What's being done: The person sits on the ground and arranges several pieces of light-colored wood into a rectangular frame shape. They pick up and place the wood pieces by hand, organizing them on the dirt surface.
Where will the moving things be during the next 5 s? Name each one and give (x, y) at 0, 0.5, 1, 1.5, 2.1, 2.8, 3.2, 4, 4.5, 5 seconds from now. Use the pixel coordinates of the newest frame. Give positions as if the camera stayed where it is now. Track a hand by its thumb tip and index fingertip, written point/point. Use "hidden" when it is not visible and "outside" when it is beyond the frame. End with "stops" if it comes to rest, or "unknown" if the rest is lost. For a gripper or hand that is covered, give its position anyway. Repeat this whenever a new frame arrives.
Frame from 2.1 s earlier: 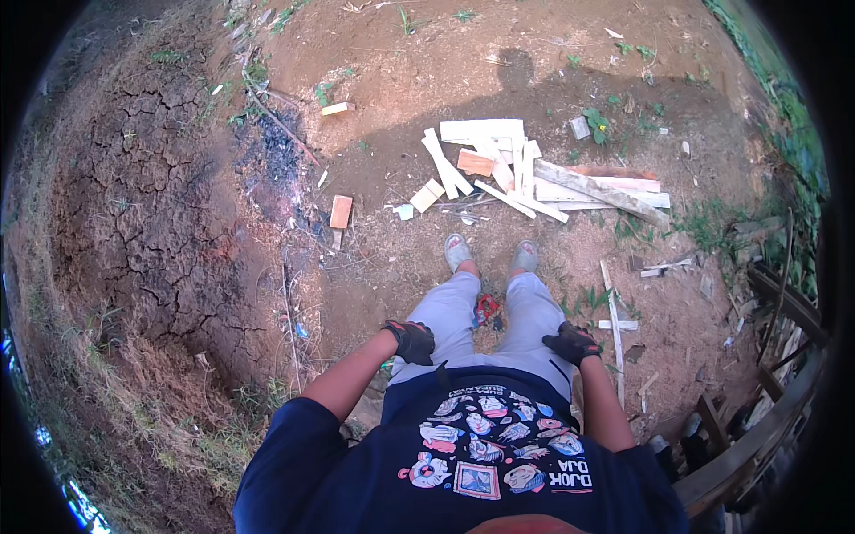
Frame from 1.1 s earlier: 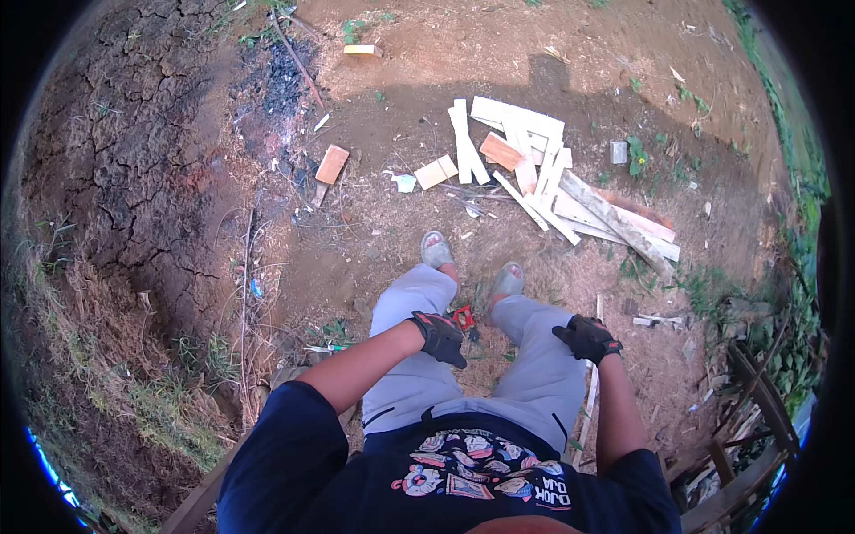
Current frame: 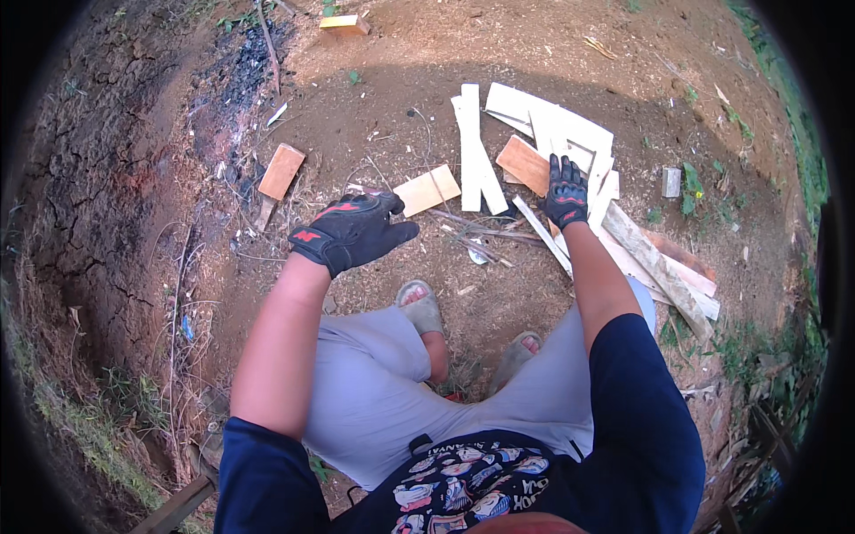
orange wooden block: (525, 164) (489, 156) (424, 108) stops
wide plank with tapered orange end: (548, 136) (548, 136) (548, 136) (539, 148) (535, 164) (602, 308) (469, 202) (378, 219) (370, 222) (388, 208)
wide white plank: (550, 115) (550, 115) (550, 115) (550, 115) (550, 115) (550, 115) (550, 115) (548, 116) (540, 139) (429, 207)
left hand: (416, 232)/(397, 213) (396, 235)/(377, 216) (447, 235)/(421, 204) (438, 249)/(415, 216) (444, 229)/(418, 202) (540, 245)/(528, 183) (446, 226)/(430, 181) (407, 267)/(391, 231) (403, 264)/(387, 231) (386, 249)/(385, 203)
right hand: (544, 194)/(555, 156) (482, 165)/(491, 176) (516, 214)/(541, 200) (540, 196)/(574, 181) (550, 159)/(551, 157) (507, 219)/(483, 224) (509, 209)/(524, 219) (541, 129)/(544, 98) (540, 153)/(537, 111) (438, 227)/(447, 164)

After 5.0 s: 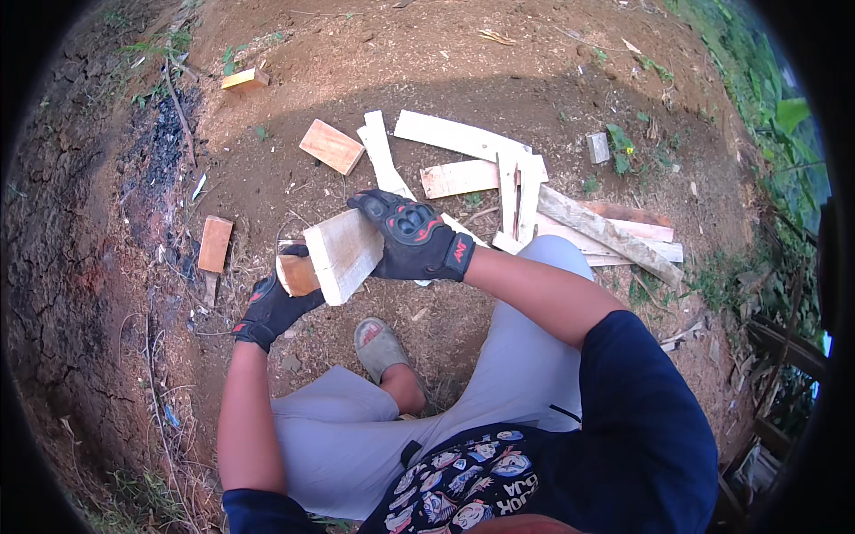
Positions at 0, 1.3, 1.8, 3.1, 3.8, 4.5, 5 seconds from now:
wide plank with tapered orange end: (297, 271) (288, 263) hidden hidden hidden (285, 262) (271, 270)
wide white plank: (343, 254) (347, 283) (343, 279) (328, 282) (317, 271) (309, 295) (301, 299)
wide pinkish plank: (473, 176) (473, 176) (473, 176) (476, 174) (440, 170) (323, 260) (323, 267)
pair of short pale slats: (518, 195) (518, 195) (524, 184) hidden hidden (561, 265) (561, 265)
left hand: (323, 299)/(311, 254) (309, 271)/(295, 253) (313, 267)/(297, 250) (318, 269)/(300, 257) (312, 245)/(302, 240) (313, 260)/(281, 236) (303, 278)/(269, 253)
right hand: (364, 265)/(357, 201) (508, 214)/(529, 196) (499, 220)/(525, 199) (469, 177)/(464, 157) (451, 220)/(441, 150) (343, 299)/(335, 241) (471, 160)/(487, 126)

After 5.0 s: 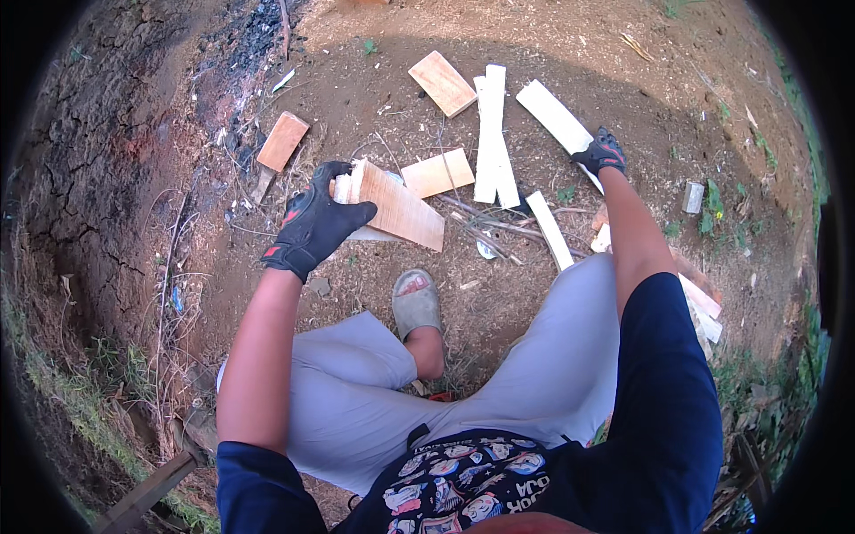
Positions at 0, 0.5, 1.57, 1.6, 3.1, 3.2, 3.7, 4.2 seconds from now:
wide plank with tapered orange end: (341, 190) (363, 199) (273, 171) (268, 172) (326, 166) (327, 168) stops
wide white plank: (366, 232) (385, 238) (316, 207) (316, 212) (351, 148) (354, 148) (364, 164) (364, 164)
wide pinkish plank: (397, 206) (409, 208) (367, 194) (362, 196) (378, 155) (381, 157) (380, 155) (427, 160)
wide white plank with a knot: (568, 132) (552, 146) (462, 228) (453, 222) (477, 202) (478, 211) (502, 228) (486, 218)
left hand: (374, 210)/(343, 171) (402, 215)/(362, 167) (321, 167)/(299, 142) (311, 172)/(290, 147) (392, 194)/(344, 164) (391, 209)/(346, 180) (405, 206)/(365, 169) (428, 214)/(384, 181)
right hand: (574, 156)/(600, 129) (556, 185)/(575, 156) (480, 263)/(492, 246) (480, 265)/(490, 248) (479, 229)/(482, 216) (480, 238)/(482, 225) (504, 258)/(508, 246) (487, 246)/(490, 233)

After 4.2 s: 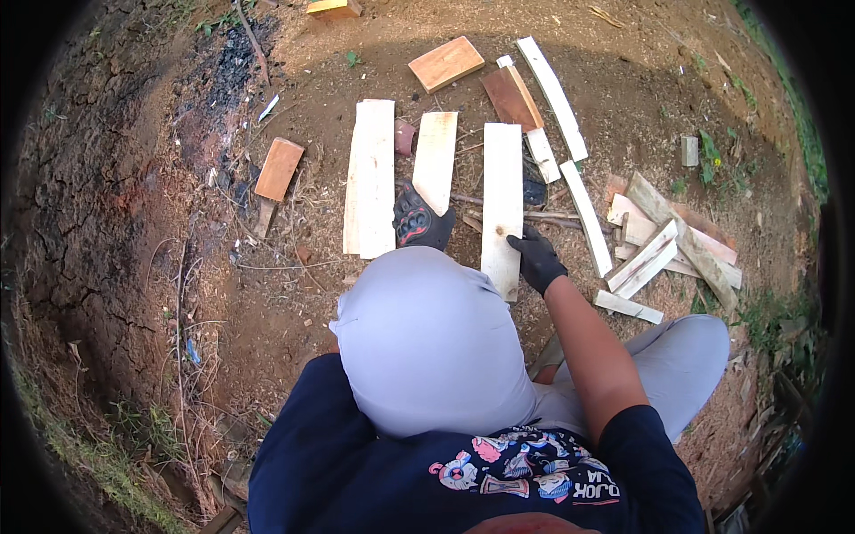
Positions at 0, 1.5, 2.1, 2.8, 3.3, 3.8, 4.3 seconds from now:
wide white plank: (375, 178) (375, 178) (373, 166) (321, 166) stops
wide pinkish plank: (434, 160) (431, 179) stops
wide white plank with a knot: (502, 210) (482, 185) stops
narrow pale wooden slat: (628, 307) (628, 307) (628, 307) (628, 307) (628, 307) (635, 325) (642, 341)
left hand: (443, 216)/(391, 191) (415, 203)/(402, 198) (390, 218)/(347, 198) (341, 205)/(315, 196) (278, 159)/(271, 153) (527, 207)/(531, 157) (470, 206)/(458, 176)
right hand: (509, 238)/(508, 225) (481, 229)/(486, 229) (709, 239)/(715, 228) (732, 249)/(729, 247) (730, 262)/(725, 255) (628, 300)/(637, 290) (614, 315)/(621, 308)

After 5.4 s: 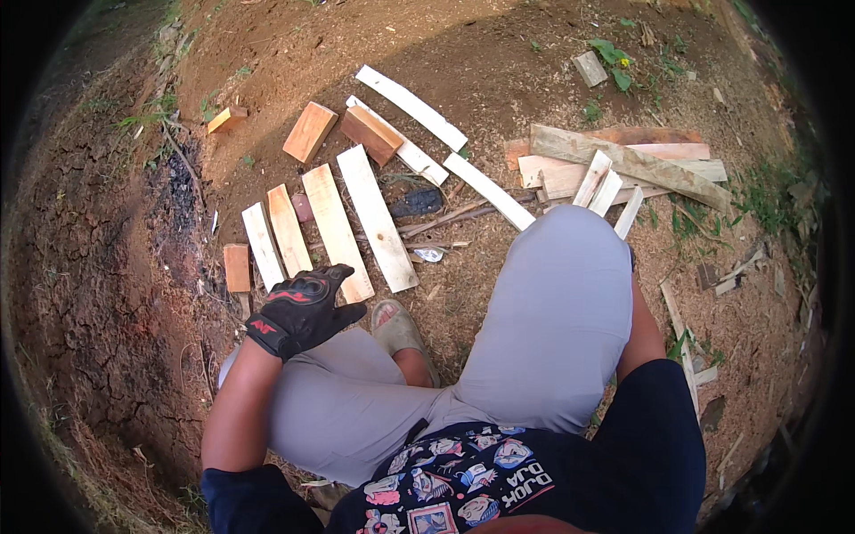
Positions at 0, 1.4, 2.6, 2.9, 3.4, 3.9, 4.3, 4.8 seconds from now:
narrow pale wooden slat: (628, 215) (421, 101) (352, 194) (374, 190) (370, 196) (370, 196) (369, 193) (332, 185)
left hand: (363, 308)/(347, 271) (410, 313)/(413, 291) (414, 317)/(423, 300) (422, 325)/(430, 299) (447, 329)/(455, 300) (416, 341)/(423, 313) (407, 348)/(414, 321) (433, 354)/(438, 326)
right hand: (603, 234)/(612, 235) (420, 116)/(434, 110) (407, 202)/(413, 171) (439, 197)/(439, 172) (414, 157)/(425, 142) (455, 100)/(467, 93) (443, 189)/(429, 162) (385, 162)/(378, 153)

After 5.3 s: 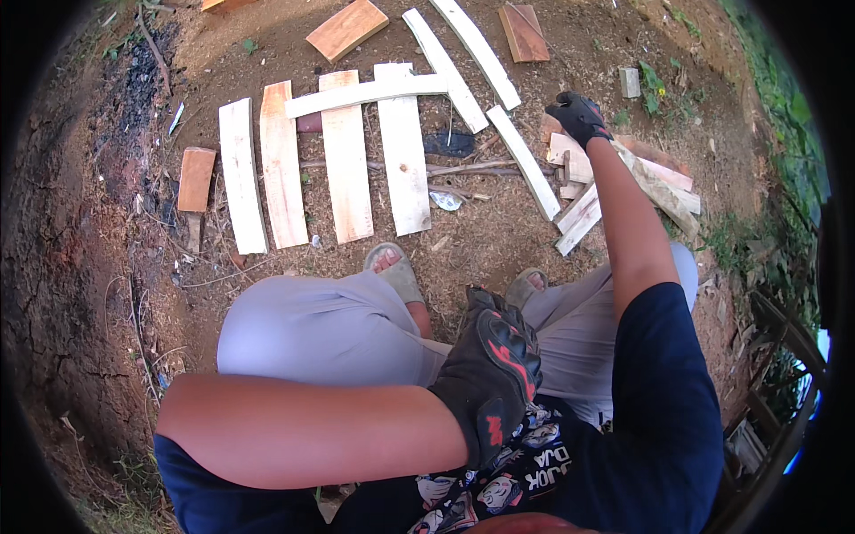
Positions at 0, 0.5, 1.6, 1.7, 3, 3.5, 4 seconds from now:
pair of short pale slats: (580, 220) (593, 196) (600, 191) (591, 180) (502, 143) stops
left hand: (542, 342)/(544, 309) (544, 345)/(547, 314) (542, 355)/(557, 312) (539, 354)/(552, 310) (507, 352)/(516, 315) (504, 370)/(518, 330) (503, 373)/(519, 331)
right hand: (547, 109)/(557, 101) (565, 219)/(577, 228) (550, 210)/(567, 204) (549, 206)/(568, 198) (459, 187)/(480, 176) (459, 187)/(476, 181) (460, 189)/(482, 185)

